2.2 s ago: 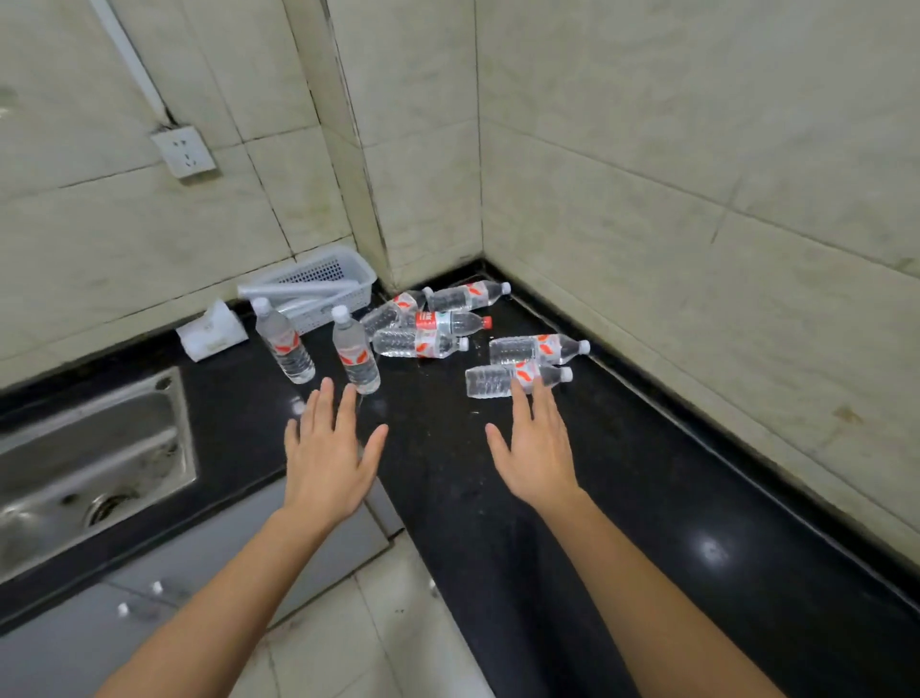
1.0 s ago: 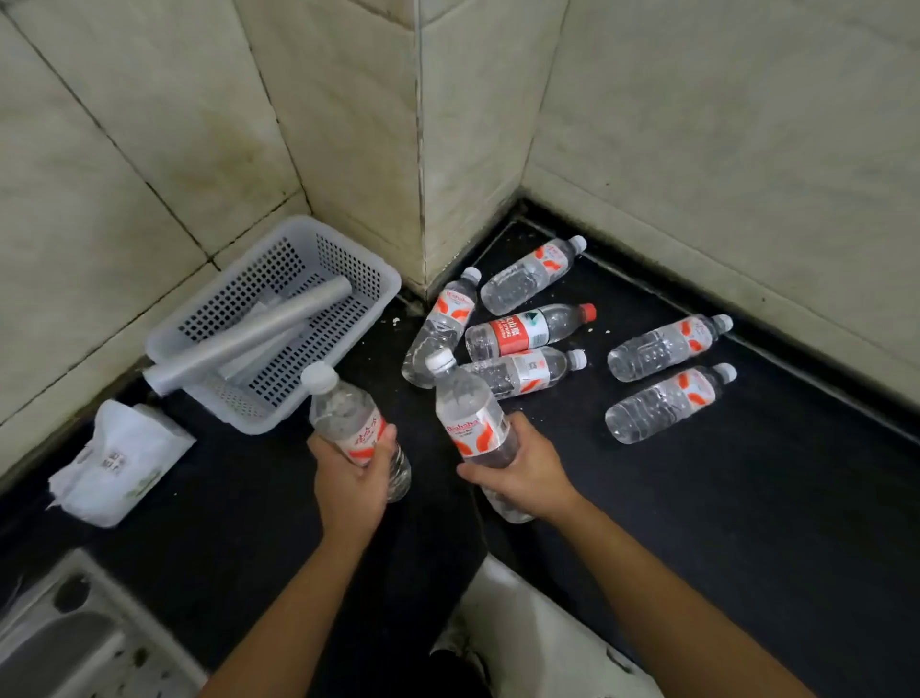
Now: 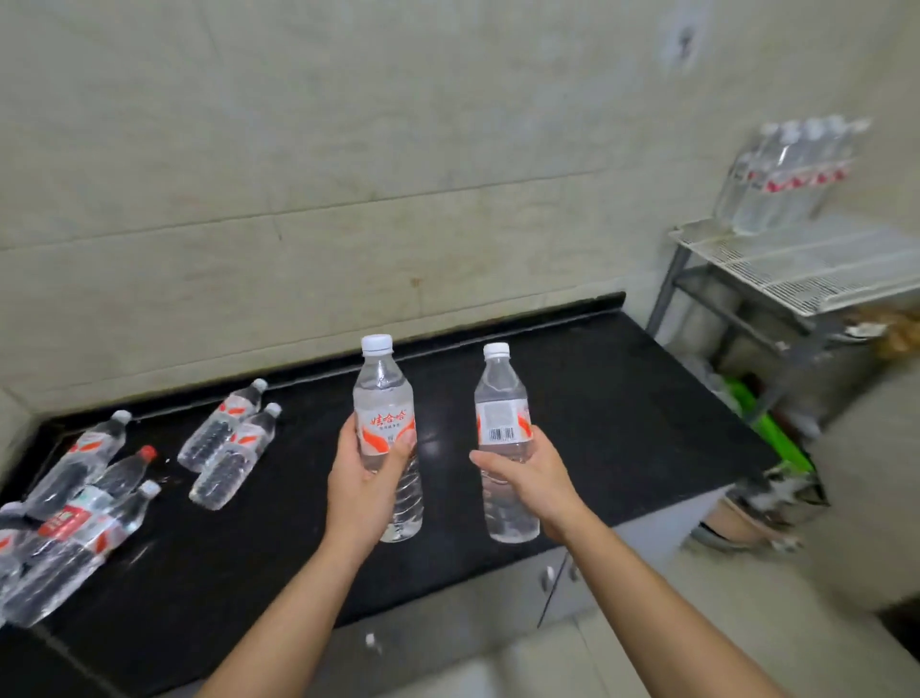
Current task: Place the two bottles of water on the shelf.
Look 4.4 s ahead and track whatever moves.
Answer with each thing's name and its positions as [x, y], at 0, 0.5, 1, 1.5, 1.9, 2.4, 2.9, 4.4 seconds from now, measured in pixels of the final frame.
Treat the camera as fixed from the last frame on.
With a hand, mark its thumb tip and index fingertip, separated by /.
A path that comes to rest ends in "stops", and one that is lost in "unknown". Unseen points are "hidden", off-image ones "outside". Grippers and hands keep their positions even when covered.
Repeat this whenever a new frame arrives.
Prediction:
white-capped water bottle: [388, 439] [757, 353] outside [916, 177] [874, 167] [826, 182] [829, 175] hidden
white-capped water bottle: [505, 443] [877, 400] outside outside outside [874, 172] [853, 171] hidden
left hand: [415, 434]/[388, 413] [746, 371]/[703, 339] outside/[887, 193] [897, 193]/[845, 186] [846, 190]/[818, 178] [804, 236]/[783, 222] [810, 224]/[781, 217] [680, 396]/[612, 400]
right hand: [471, 463]/[495, 437] [796, 402]/[823, 399] outside outside [857, 190]/[862, 181] [827, 241]/[820, 220] [805, 234]/[801, 220] [662, 344]/[630, 297]

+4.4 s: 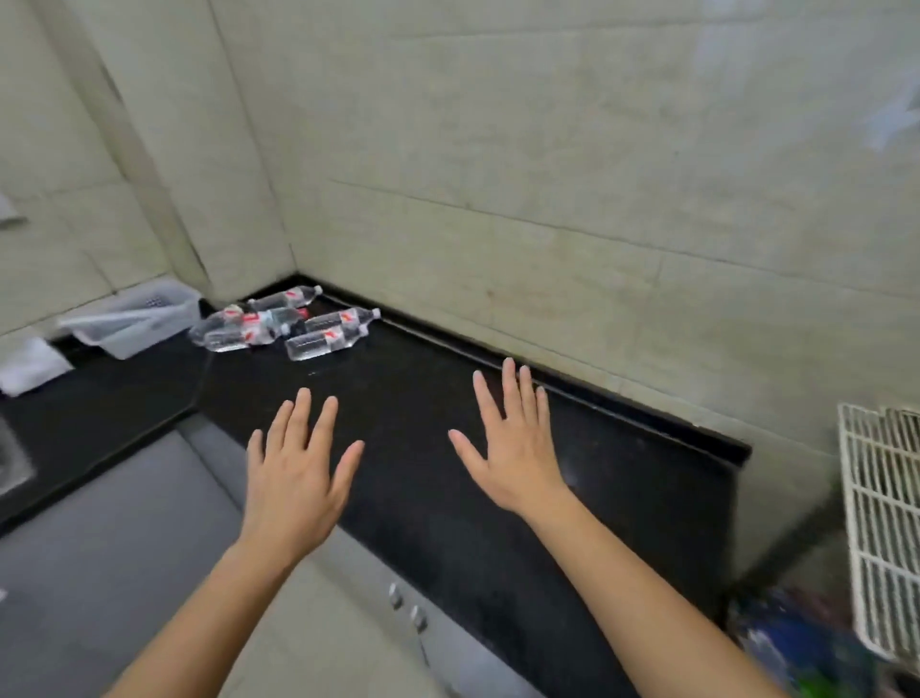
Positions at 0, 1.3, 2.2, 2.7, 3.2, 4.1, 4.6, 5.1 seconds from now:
white-capped water bottle: [339, 319] [339, 319] [340, 312] [332, 326] [317, 361] [464, 460] outside outside
white-capped water bottle: [325, 341] [325, 341] [347, 343] [385, 368] [355, 406] outside outside outside
left hand: [356, 446]/[329, 410] [275, 323]/[270, 306] [350, 311]/[353, 312] [338, 333]/[341, 328] [317, 382]/[334, 358] [486, 532]/[532, 421] outside outside
right hand: [455, 426]/[482, 369] [321, 337]/[344, 315] [319, 353]/[342, 344] [364, 374]/[402, 379] [338, 407]/[362, 427] outside outside outside

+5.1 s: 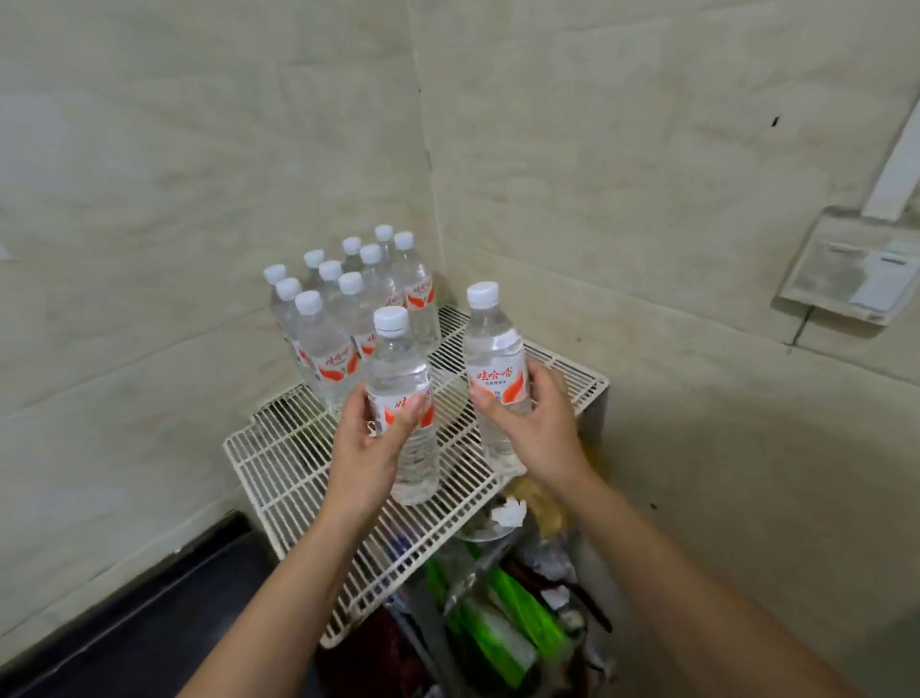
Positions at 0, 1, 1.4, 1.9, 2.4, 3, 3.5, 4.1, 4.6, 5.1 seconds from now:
white-capped water bottle: [402, 406] [440, 350] [411, 333] [403, 322] stops
white-capped water bottle: [497, 379] [484, 320] [452, 311] [436, 303] stops
left hand: [424, 396]/[400, 371] [467, 395]/[445, 379] [434, 378]/[413, 381] [424, 366]/[425, 400] [438, 367]/[428, 396] [310, 562]/[234, 568] unknown
right hand: [472, 391]/[497, 370] [493, 378]/[483, 325] [456, 363]/[457, 315] [445, 347]/[447, 321] [461, 360]/[465, 330] [384, 459]/[372, 424] unknown

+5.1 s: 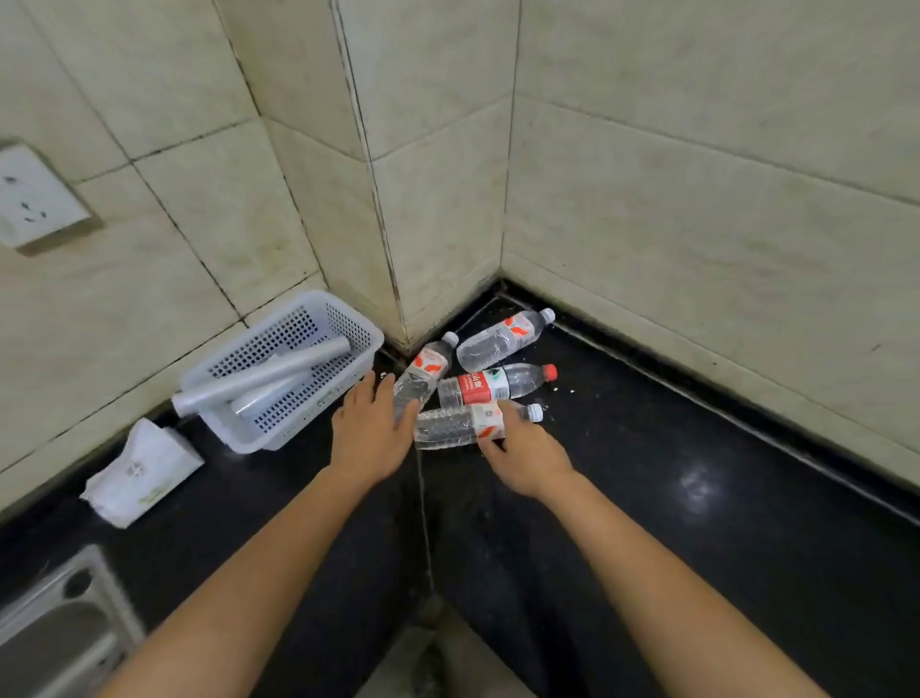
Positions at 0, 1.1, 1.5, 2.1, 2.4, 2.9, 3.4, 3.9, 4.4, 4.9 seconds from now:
white-capped water bottle: [423, 374] [428, 453] [447, 389] [694, 531] outside hidden hidden hidden hidden hidden
white-capped water bottle: [471, 423] [546, 466] [575, 420] outside outside hidden hidden hidden hidden hidden
left hand: [413, 400]/[386, 375] [452, 469]/[412, 452] [469, 408]/[448, 391] [752, 553]/[718, 509] outside unknown
right hand: [482, 439]/[495, 410] [538, 492]/[552, 427] [551, 434]/[594, 375] outside outside unknown

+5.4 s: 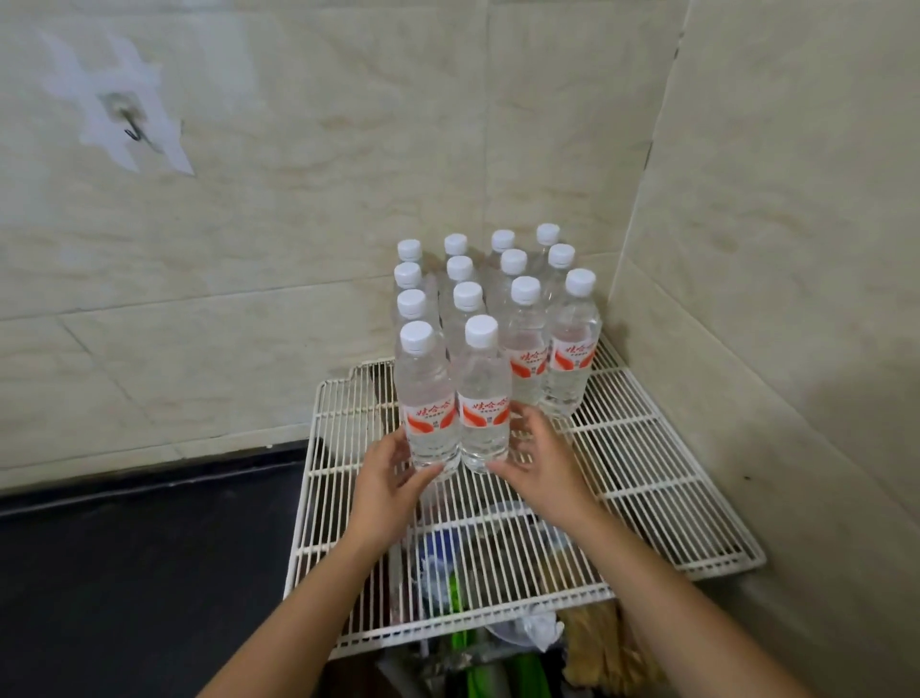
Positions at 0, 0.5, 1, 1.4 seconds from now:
left hand: [438, 468]/[423, 432] [428, 478]/[399, 444] outside unknown
right hand: [486, 465]/[501, 407] [498, 467]/[512, 418] [267, 623]/[275, 530] outside

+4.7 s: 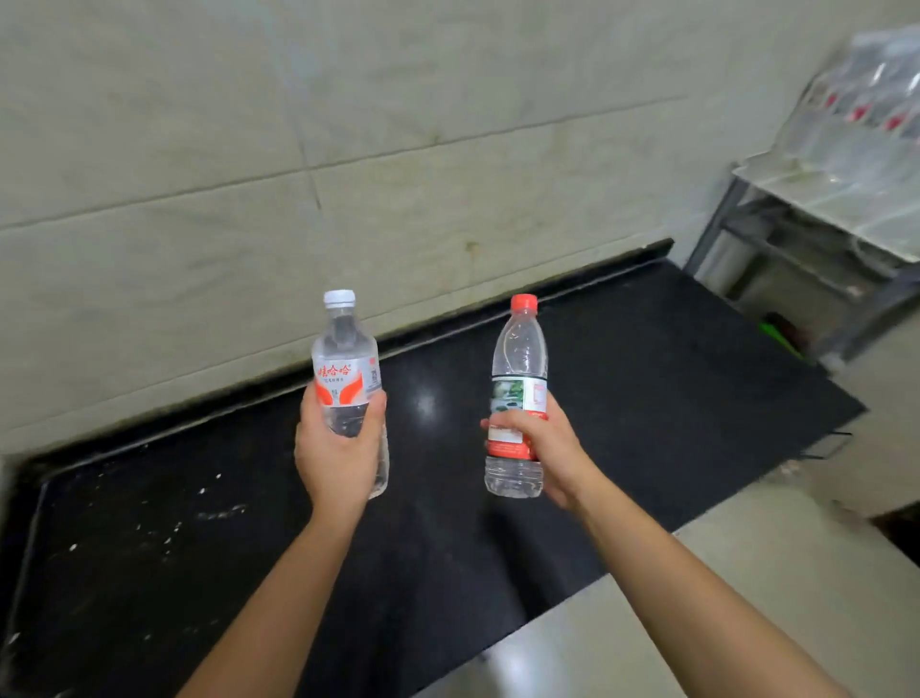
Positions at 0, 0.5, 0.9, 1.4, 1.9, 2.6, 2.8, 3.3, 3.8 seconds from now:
white-capped water bottle: [349, 394] [746, 403] [918, 342] outside outside outside outside outside outside
red-capped water bottle: [517, 399] outside outside outside outside outside outside outside outside
left hand: [380, 396]/[343, 378] [883, 429]/[850, 398] outside outside outside outside outside outside outside
right hand: [491, 430]/[499, 404] outside outside outside outside outside outside outside outside

